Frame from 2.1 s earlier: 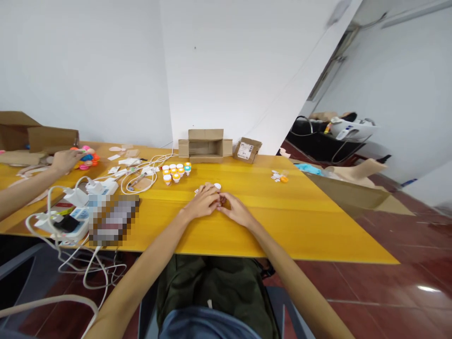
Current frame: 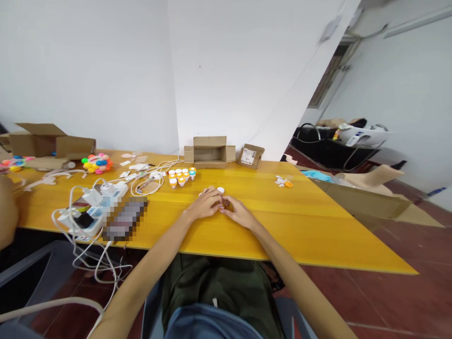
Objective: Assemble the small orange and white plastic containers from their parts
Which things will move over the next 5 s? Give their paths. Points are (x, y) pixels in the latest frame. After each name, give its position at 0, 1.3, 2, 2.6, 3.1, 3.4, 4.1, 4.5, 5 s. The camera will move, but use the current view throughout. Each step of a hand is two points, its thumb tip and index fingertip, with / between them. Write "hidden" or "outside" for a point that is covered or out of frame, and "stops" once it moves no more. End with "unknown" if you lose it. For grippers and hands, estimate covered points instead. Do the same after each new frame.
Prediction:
small clear patterned container body: hidden (202, 196) (201, 197) (203, 195) (205, 193) (208, 189) (210, 193) stops
left hand: (221, 205)/(221, 209) (199, 188)/(205, 189) (203, 202)/(205, 197) (204, 197)/(206, 199) (212, 193)/(212, 196) (213, 191)/(213, 190) (216, 196)/(214, 192) stops
right hand: (218, 210)/(216, 204) (218, 207)/(218, 201) (209, 200)/(209, 199) (213, 194)/(212, 197) (215, 191)/(216, 194) (214, 192)/(212, 192) (213, 194)/(214, 193) stops

